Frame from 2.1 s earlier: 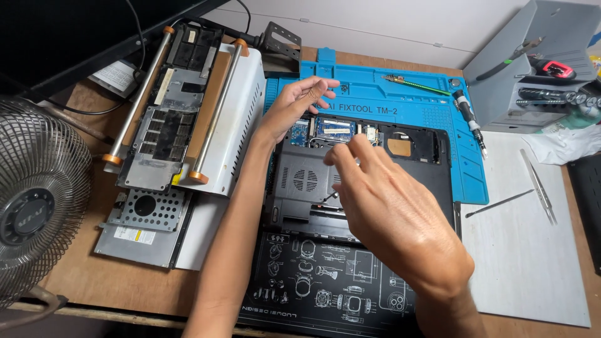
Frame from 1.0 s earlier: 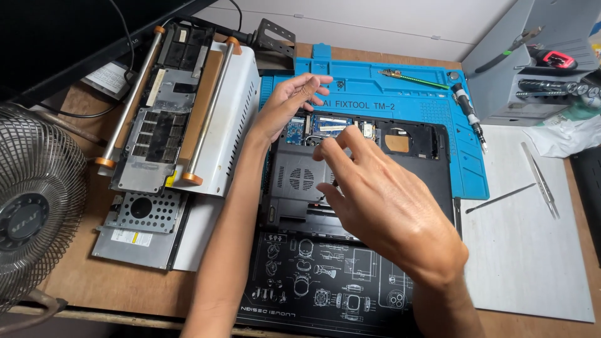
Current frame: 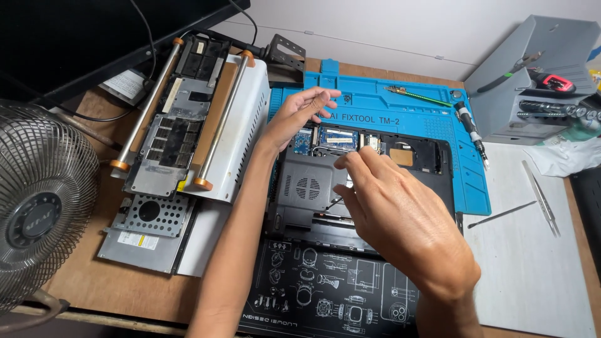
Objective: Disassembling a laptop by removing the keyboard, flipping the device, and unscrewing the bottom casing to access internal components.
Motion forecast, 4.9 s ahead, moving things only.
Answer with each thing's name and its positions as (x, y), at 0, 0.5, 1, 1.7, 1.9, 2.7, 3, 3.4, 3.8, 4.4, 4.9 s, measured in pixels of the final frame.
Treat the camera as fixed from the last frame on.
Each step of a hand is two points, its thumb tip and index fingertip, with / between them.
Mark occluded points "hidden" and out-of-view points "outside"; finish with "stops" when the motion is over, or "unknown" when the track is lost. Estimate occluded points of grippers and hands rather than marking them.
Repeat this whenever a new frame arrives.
black precision screwdriver with blue cap: (346, 194) (338, 201) (338, 189) (432, 109) (414, 102) (371, 98) (377, 97) (379, 99) (380, 99) (386, 97) (392, 95)
left hand: (327, 94)/(341, 95) (328, 95)/(343, 96) (327, 94)/(342, 95) (326, 93)/(339, 95) (327, 97)/(335, 99) (329, 102)/(333, 100) (333, 118)/(338, 105) (335, 118)/(338, 116) (335, 117)/(339, 116) (336, 113)/(333, 122) (330, 108)/(335, 107)
right hand: (339, 194)/(347, 175) (358, 204)/(337, 197) (320, 201)/(327, 182) (431, 102)/(430, 109) (412, 103)/(413, 98) (372, 103)/(365, 93) (385, 98)/(383, 92) (385, 99)/(383, 93) (387, 99)/(385, 92) (391, 94)/(391, 89) (401, 91)/(400, 85)

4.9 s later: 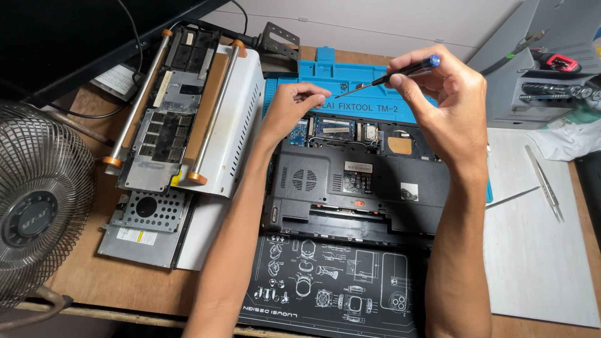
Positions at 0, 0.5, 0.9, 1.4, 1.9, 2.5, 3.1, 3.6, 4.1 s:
black precision screwdriver with blue cap: (385, 80) (382, 81) (381, 82) (391, 78) (399, 76) (394, 79) (397, 102) (380, 122) (371, 131)
left hand: (325, 97)/(330, 96) (323, 97)/(329, 97) (320, 99)/(327, 101) (326, 99)/(326, 98) (325, 89)/(327, 90) (324, 93)/(325, 91) (325, 103)/(322, 99) (324, 113)/(319, 112) (319, 139)/(318, 118)
right hand: (394, 75)/(394, 69) (389, 77)/(388, 71) (387, 78)/(386, 73) (399, 73)/(399, 69) (408, 71)/(407, 65) (402, 72)/(404, 68) (394, 73)/(401, 75) (370, 86)/(373, 91) (360, 93)/(377, 107)

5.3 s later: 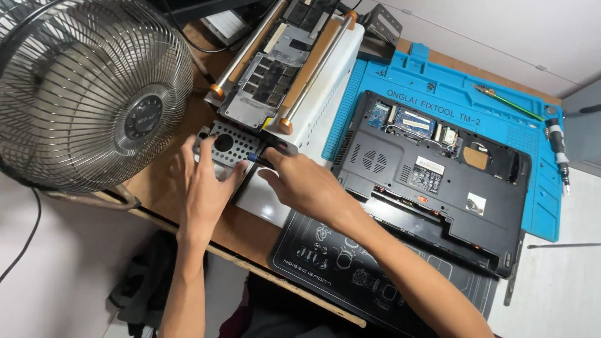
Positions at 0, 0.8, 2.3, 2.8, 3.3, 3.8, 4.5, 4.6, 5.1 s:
black precision screwdriver with blue cap: (268, 163) (252, 161) (510, 147) (596, 149) (563, 146) (552, 147) (543, 147) stops
perforated metal hard drive caddy: (231, 148) (233, 147) (433, 142) (525, 123) (510, 145) (500, 152) (496, 154) stops
left hand: (245, 162)/(215, 139) (249, 165)/(215, 132) (447, 184)/(435, 109) (495, 98)/(520, 89) (476, 126)/(510, 115) (464, 135)/(482, 134) (459, 143)/(477, 134) (462, 144)/(477, 135) (462, 147)/(477, 140)
right hand: (269, 173)/(269, 166) (262, 168)/(257, 149) (473, 150)/(461, 145) (563, 126)/(549, 126) (539, 137)/(528, 144) (526, 143)/(523, 158) (516, 148)/(513, 144) stops

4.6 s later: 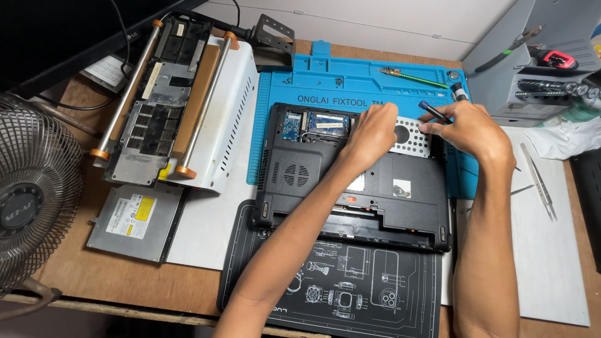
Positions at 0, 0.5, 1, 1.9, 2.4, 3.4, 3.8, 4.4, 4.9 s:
black precision screwdriver with blue cap: (443, 119) (444, 118) (443, 118) (444, 119) (444, 122) (442, 115) (435, 118) (463, 101) (445, 80)
left hand: (376, 133)/(383, 124) (378, 135)/(385, 128) (380, 135)/(385, 130) (388, 137)/(393, 118) (378, 135)/(395, 120) (402, 135)/(398, 118) (401, 145)/(402, 116) (354, 100)/(361, 86) (310, 90)/(314, 77)
right hand: (421, 127)/(420, 122) (422, 126)/(421, 124) (422, 128)/(419, 124) (421, 128)/(423, 126) (427, 125)/(458, 146) (433, 121)/(440, 153) (431, 126)/(436, 149) (434, 101)/(449, 130) (438, 75)/(445, 68)

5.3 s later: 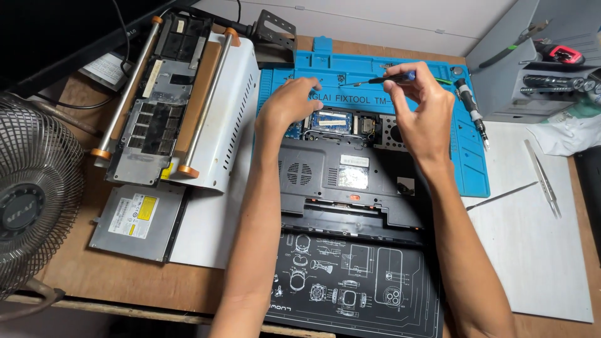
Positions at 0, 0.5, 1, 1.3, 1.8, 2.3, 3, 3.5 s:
black precision screwdriver with blue cap: (379, 81) (384, 75) (393, 73) (408, 67) (435, 58) (446, 55) (427, 95) (414, 110)
left hand: (318, 105)/(319, 89) (315, 99)/(317, 85) (327, 91)/(325, 93) (335, 83)/(333, 87) (345, 71)/(346, 78) (351, 68)/(351, 78) (356, 73)/(358, 60) (362, 79)/(365, 65)
right hand: (387, 81)/(387, 74) (400, 75)/(401, 70) (417, 68)/(423, 61) (435, 62)/(443, 54) (469, 52)/(478, 44) (486, 44)/(490, 44) (438, 87)/(441, 82) (421, 100)/(425, 97)

